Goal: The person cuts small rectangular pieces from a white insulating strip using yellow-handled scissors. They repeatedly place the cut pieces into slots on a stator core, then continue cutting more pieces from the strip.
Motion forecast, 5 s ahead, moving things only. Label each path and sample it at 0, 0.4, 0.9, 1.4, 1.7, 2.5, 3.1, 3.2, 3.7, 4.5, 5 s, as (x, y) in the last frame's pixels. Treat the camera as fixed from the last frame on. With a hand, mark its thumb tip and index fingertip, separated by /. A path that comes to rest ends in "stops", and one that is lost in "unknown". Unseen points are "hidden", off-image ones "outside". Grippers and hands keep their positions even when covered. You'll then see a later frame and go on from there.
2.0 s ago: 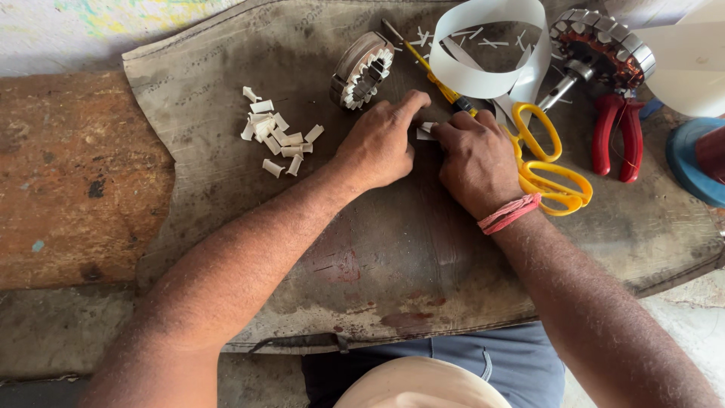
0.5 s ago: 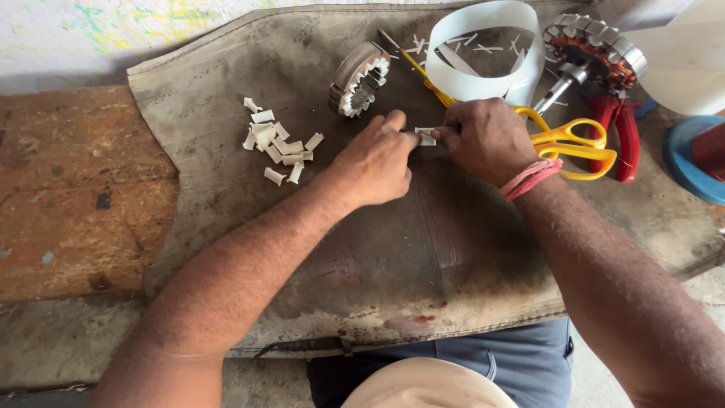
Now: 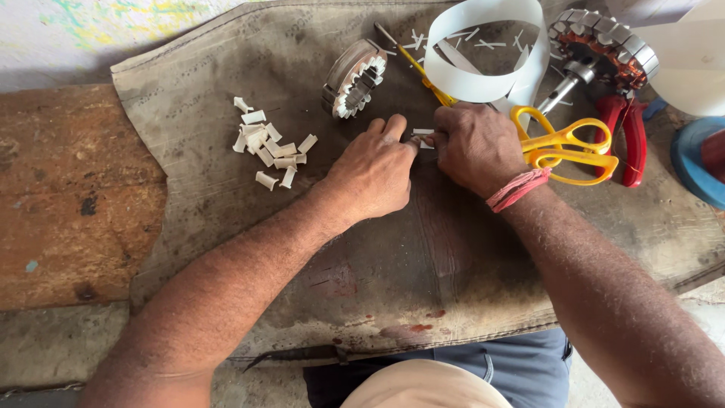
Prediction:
smaller yellow-handled scissors: (532, 147) (529, 163) (592, 240) (552, 233) stops
larger yellow-handled scissors: (507, 113) (507, 113) (507, 113) (507, 113) (497, 128) (547, 135) (448, 138) (444, 131) (441, 129) (433, 131) (433, 133)
small white insulation piece: (424, 138) (424, 138) (424, 144) (428, 141) (420, 125) (386, 82) (422, 8) (412, 14) (392, 33) (396, 28) (400, 27)
left hand: (394, 169)/(399, 162) (393, 174)/(395, 163) (423, 152)/(415, 127) (425, 145)/(410, 143) (418, 132)/(438, 102) (389, 84)/(392, 60) (424, 4)/(418, 4) (417, 8)/outside (401, 40)/(377, 51) (400, 23)/(399, 12) (407, 29)/(402, 20)
right hand: (436, 133)/(443, 135) (435, 133)/(442, 133) (486, 188)/(491, 183) (525, 148)/(522, 133) (495, 151)/(513, 120) (543, 147)/(576, 92) (459, 207)/(444, 121) (449, 203)/(436, 118) (453, 206)/(436, 125) (450, 210)/(431, 129) (440, 213)/(430, 130)

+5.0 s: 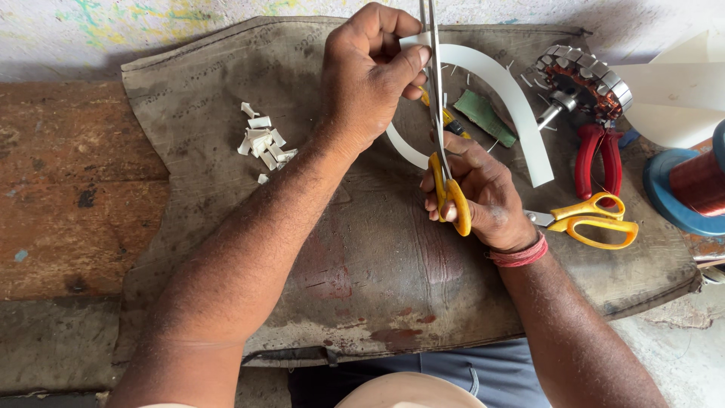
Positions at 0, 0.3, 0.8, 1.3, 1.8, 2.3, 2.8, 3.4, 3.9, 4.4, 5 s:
larger yellow-handled scissors: (439, 138) (441, 139) (441, 139) (442, 140) (441, 141) (455, 138) (482, 149) (486, 129) (494, 134) stops
small white insulation piece: (416, 43) (416, 43) (415, 44) (413, 45) (410, 45) (388, 36) (401, 30) (416, 46) (428, 83) (418, 45) (418, 65)
left hand: (421, 45)/(417, 37) (423, 46)/(419, 40) (421, 46)/(417, 38) (420, 48)/(415, 35) (418, 47)/(413, 37) (391, 39)/(399, 21) (398, 34)/(399, 10) (412, 42)/(415, 32) (428, 71)/(433, 47) (405, 35)/(410, 32) (406, 57)/(409, 55)
right hand: (444, 212)/(434, 137) (449, 213)/(436, 138) (452, 216)/(439, 139) (450, 210)/(439, 143) (445, 213)/(437, 144) (453, 191)/(455, 142) (484, 176)/(491, 159) (476, 160)/(498, 139) (472, 122)/(482, 107) (423, 42)/(428, 41) (430, 62)/(435, 61)

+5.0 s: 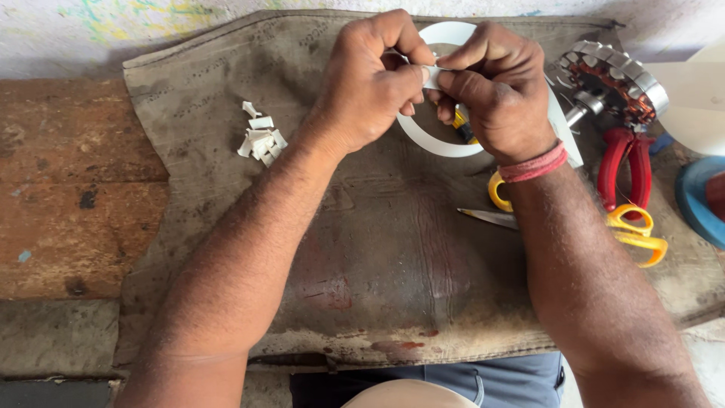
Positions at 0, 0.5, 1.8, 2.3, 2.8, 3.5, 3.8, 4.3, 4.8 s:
small white insulation piece: (432, 77) (421, 73) (420, 106) (401, 118) (401, 117) (403, 124) (399, 128) (404, 125) hidden
ring-shaped metal stator core: hidden hidden (373, 101) (380, 100) (382, 102) (390, 105) stops
left hand: (419, 68)/(423, 66) (406, 68)/(406, 65) (386, 69)/(380, 43) (371, 49)/(379, 52) (372, 55)/(385, 60) (379, 58)/(396, 63) (388, 59)/(396, 68) stops
right hand: (445, 74)/(451, 74) (407, 93)/(427, 59) (418, 116)/(429, 102) (401, 126)/(409, 121) (404, 123)/(409, 120) (404, 123)/(407, 124) (403, 130)/(403, 124) (404, 133)/(401, 121) (395, 132)/(408, 112)

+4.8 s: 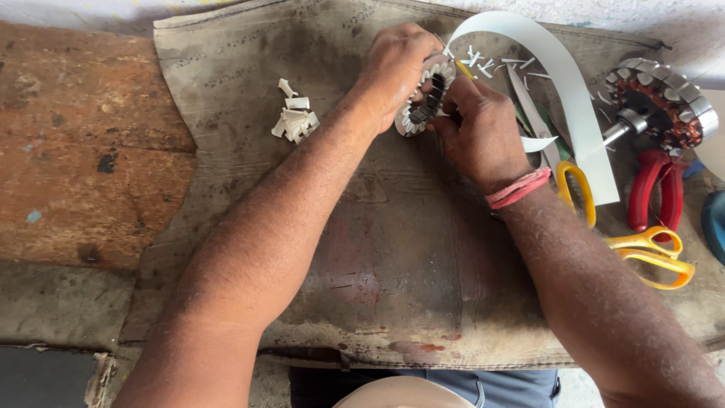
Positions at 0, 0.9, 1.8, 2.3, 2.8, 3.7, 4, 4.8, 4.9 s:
long white insulating strip: (542, 48) (542, 48) (542, 48) (542, 48) (542, 48) (538, 78) (563, 90) stops
ring-shaped metal stator core: (425, 97) (425, 100) (439, 109) (441, 110) (442, 108) (419, 92) (425, 97) (424, 91) (424, 91)
yellow screwdriver: (464, 71) (464, 71) (464, 71) (464, 71) (464, 71) (642, 50) (622, 158) (529, 189) (523, 191)
left hand: (430, 46)/(439, 52) (434, 45)/(441, 58) (466, 60)/(437, 83) (465, 61)/(428, 91) (467, 59)/(443, 72) (426, 23)/(418, 50) (450, 36)/(421, 67) (439, 26)/(417, 59) (438, 27)/(415, 60)
right hand: (431, 122)/(449, 103) (443, 116)/(478, 105) (445, 125)/(474, 81) (447, 122)/(471, 78) (461, 113)/(473, 77) (686, 67)/(692, 48) (664, 188)/(667, 173) (532, 188)/(578, 186) (525, 187)/(573, 184)

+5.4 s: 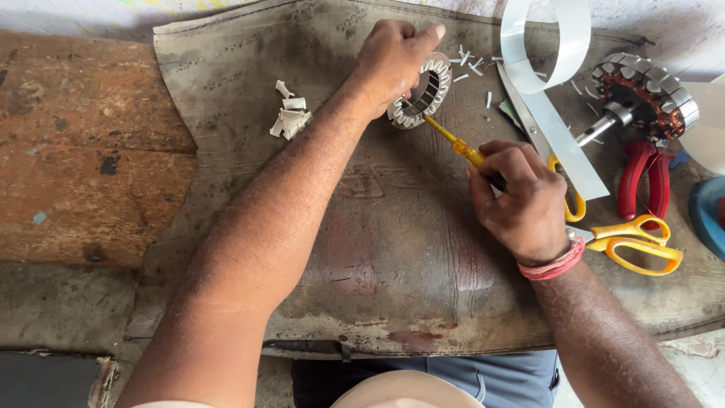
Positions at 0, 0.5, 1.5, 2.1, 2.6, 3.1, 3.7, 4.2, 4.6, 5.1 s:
ring-shaped metal stator core: (420, 91) (426, 99) (433, 99) (450, 119) (442, 88) (435, 87) (445, 97) (449, 96) (446, 97) (439, 93)
yellow screwdriver: (464, 150) (447, 150) (517, 172) (543, 162) (530, 174) (500, 179) (492, 175) (479, 168) (465, 155) (455, 148)
left hand: (440, 29)/(420, 58) (457, 42)/(434, 69) (436, 31)/(432, 55) (453, 56)/(433, 61) (419, 31)/(428, 50) (427, 30)/(422, 54) (452, 45)/(427, 99) (454, 47)/(430, 104) (452, 46)/(438, 95) (441, 44)/(440, 80)
right hand: (472, 167)/(490, 168) (458, 168)/(455, 149) (535, 194)/(539, 182) (553, 182)/(562, 166) (541, 194)/(543, 180) (512, 198)/(511, 180) (503, 194)/(502, 176) (487, 185)/(484, 169) (474, 172)/(470, 153) (465, 188)/(461, 148)

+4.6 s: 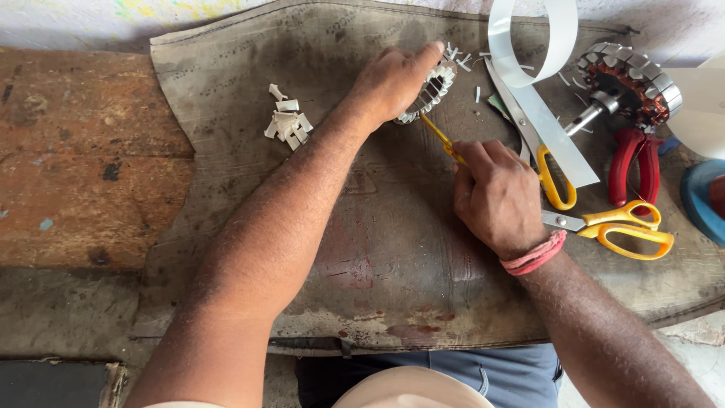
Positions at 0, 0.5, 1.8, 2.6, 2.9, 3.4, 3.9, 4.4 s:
long white insulating strip: (528, 75) (528, 75) (528, 75) (532, 44) (493, 34) (502, 35) (546, 43) (551, 41)
yellow screwdriver: (449, 148) (441, 142) (514, 142) (469, 116) stops
left hand: (435, 44)/(424, 92) (424, 42)/(426, 78) (440, 50)/(423, 74) (439, 14)/(426, 5) (483, 67)/(482, 55) (469, 53)/(467, 55) (507, 105)/(489, 93) (472, 59)/(474, 56)
right hand: (462, 166)/(456, 147) (455, 183)/(449, 143) (517, 168)/(514, 148) (558, 86)/(623, 23) (540, 83)/(571, 46) (492, 92)/(481, 84) (540, 86)/(566, 23) (583, 170)/(587, 151)

